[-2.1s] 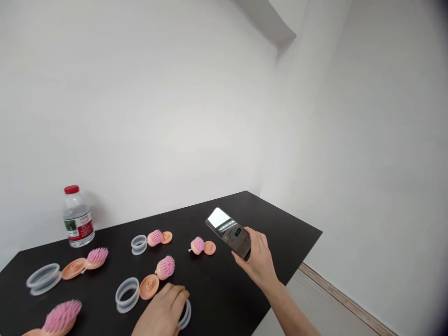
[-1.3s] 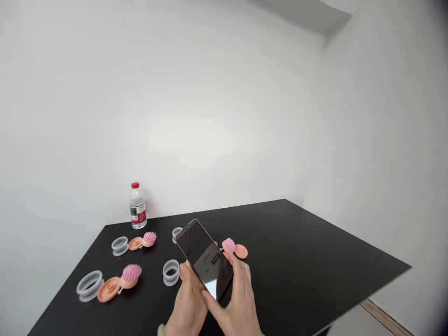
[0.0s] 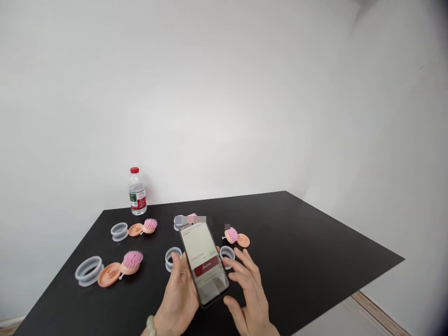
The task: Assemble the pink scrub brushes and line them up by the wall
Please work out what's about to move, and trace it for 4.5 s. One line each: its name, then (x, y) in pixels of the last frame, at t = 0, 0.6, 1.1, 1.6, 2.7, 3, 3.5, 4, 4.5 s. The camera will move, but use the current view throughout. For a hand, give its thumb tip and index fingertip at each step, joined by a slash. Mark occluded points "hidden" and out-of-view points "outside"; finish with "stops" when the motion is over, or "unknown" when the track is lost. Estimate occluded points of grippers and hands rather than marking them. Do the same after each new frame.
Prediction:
right hand: (229, 297)/(228, 276) (238, 298)/(234, 281) (234, 295)/(231, 269) (224, 288)/(220, 259) (225, 288)/(220, 264) (219, 279)/(218, 256) (220, 289)/(218, 266) (215, 269)/(214, 251) (227, 273)/(222, 251)

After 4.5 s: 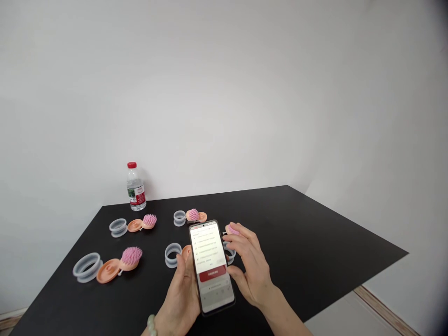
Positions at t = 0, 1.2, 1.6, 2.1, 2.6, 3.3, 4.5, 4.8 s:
right hand: (230, 272)/(225, 248) (232, 282)/(225, 258) (231, 282)/(224, 259) (230, 284)/(223, 259) (226, 278)/(220, 260) (232, 274)/(223, 255) (234, 277)/(223, 261) (232, 283)/(221, 265)

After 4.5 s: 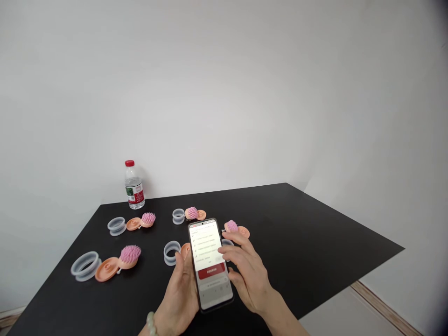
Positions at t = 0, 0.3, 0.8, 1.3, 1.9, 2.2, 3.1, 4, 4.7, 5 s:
right hand: (232, 276)/(221, 260) (231, 281)/(219, 264) (236, 282)/(224, 264) (247, 300)/(234, 277) (245, 312)/(232, 287) (242, 305)/(232, 283) (224, 312)/(233, 283) (226, 305)/(234, 279) (201, 306)/(226, 263) (204, 304)/(226, 263)

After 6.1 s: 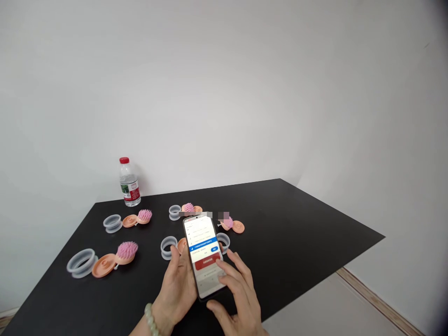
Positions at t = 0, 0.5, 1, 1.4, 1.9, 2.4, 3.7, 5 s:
right hand: (213, 303)/(217, 282) (212, 305)/(216, 282) (213, 306)/(216, 281) (226, 290)/(228, 277) (221, 296)/(227, 274) (215, 303)/(218, 279) (229, 284)/(229, 272) (228, 287)/(228, 273)

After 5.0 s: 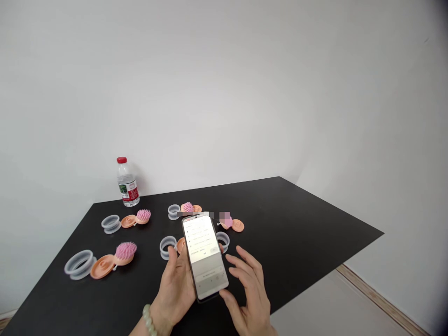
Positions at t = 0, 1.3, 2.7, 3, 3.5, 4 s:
right hand: (227, 286)/(227, 272) (223, 290)/(224, 268) (225, 281)/(225, 262) (224, 277)/(224, 260) (222, 281)/(223, 260) (214, 280)/(217, 250)

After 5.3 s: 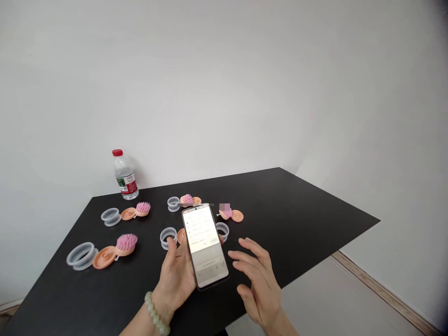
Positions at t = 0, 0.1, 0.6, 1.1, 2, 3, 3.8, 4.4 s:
right hand: (241, 286)/(232, 265) (241, 290)/(231, 269) (239, 281)/(231, 263) (226, 275)/(222, 243) (219, 264)/(217, 233) (223, 268)/(221, 236) (233, 286)/(226, 257) (222, 293)/(220, 258)

